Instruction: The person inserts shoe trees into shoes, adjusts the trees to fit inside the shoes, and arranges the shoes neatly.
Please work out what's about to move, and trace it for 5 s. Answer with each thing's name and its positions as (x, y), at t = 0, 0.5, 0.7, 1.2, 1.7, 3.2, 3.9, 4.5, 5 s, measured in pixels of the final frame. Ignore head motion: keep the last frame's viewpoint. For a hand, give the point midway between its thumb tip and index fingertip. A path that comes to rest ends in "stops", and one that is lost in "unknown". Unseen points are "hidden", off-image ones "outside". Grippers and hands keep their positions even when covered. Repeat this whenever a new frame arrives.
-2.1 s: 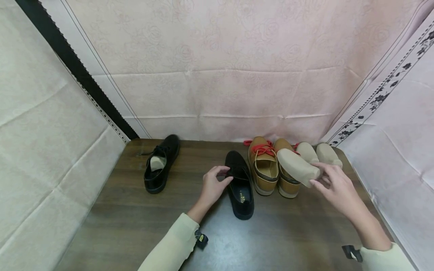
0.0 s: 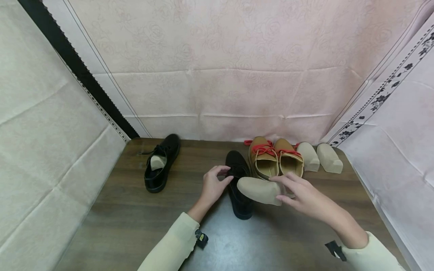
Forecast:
beige shoe tree: (260, 190) (252, 192) (250, 191) (245, 190) (243, 188) (239, 187) stops
right hand: (272, 189) (261, 189) (258, 189) (252, 186) (248, 184) (238, 183) stops

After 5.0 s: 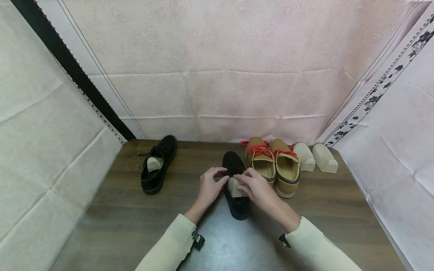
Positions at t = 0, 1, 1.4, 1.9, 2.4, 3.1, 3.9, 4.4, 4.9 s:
left hand: (227, 173) (227, 173) (227, 173) (227, 173) (227, 173) (228, 172) (227, 172) (228, 172) (234, 178)
right hand: (234, 182) (235, 182) (236, 181) (236, 177) (236, 174) (236, 176) (233, 176) (234, 176) (244, 174)

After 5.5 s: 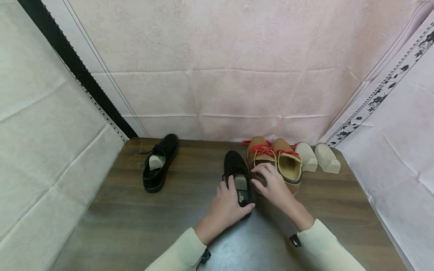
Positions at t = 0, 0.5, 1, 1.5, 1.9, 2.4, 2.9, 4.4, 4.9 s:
beige shoe tree: (239, 182) (238, 181) (232, 180) (220, 177) (207, 173) (202, 170) (197, 167) (185, 160) (185, 160)
black leather shoe: (238, 184) (236, 182) (233, 181) (222, 179) (209, 174) (203, 171) (199, 167) (186, 162) (187, 163)
left hand: (241, 189) (236, 187) (227, 187) (213, 184) (199, 179) (197, 179) (192, 176) (179, 168) (195, 164)
right hand: (250, 176) (251, 175) (245, 173) (239, 172) (237, 170) (233, 171) (234, 170) (249, 170) (261, 169)

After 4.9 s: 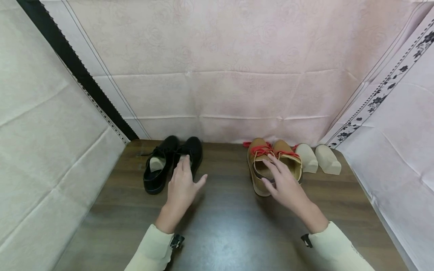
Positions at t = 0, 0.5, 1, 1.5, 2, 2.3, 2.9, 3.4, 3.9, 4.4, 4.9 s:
tan shoe with red laces: (261, 166) (261, 166) (261, 166) (262, 166) (259, 169) (254, 172) (243, 177) (236, 180) stops
tan shoe with red laces: (290, 162) (290, 162) (290, 162) (288, 163) (285, 165) (280, 167) (269, 173) (261, 177) (258, 179) stops
left hand: (195, 165) (217, 170) (236, 175) (232, 174) unknown
right hand: (261, 170) (272, 169) (277, 167) (276, 167) (272, 169) (267, 172) (256, 177) (247, 181) (244, 183) (253, 180) (274, 169)

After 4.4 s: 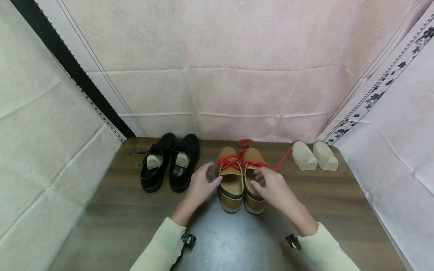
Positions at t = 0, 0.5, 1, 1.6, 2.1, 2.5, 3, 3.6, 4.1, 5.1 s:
right hand: (251, 178) (272, 167) (295, 156) (308, 155) (309, 158) stops

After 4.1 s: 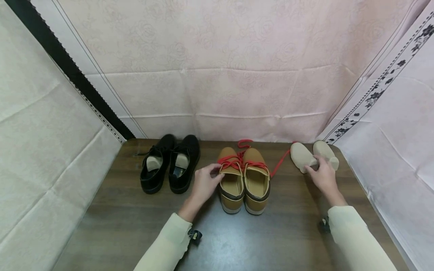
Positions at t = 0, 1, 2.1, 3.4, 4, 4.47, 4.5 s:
beige shoe tree: (302, 157) (298, 154) (282, 162) (260, 180) (247, 189) (240, 189) (240, 189)
right hand: (309, 161) (307, 159) (293, 165) (274, 180) (260, 186) (249, 188) (248, 188)

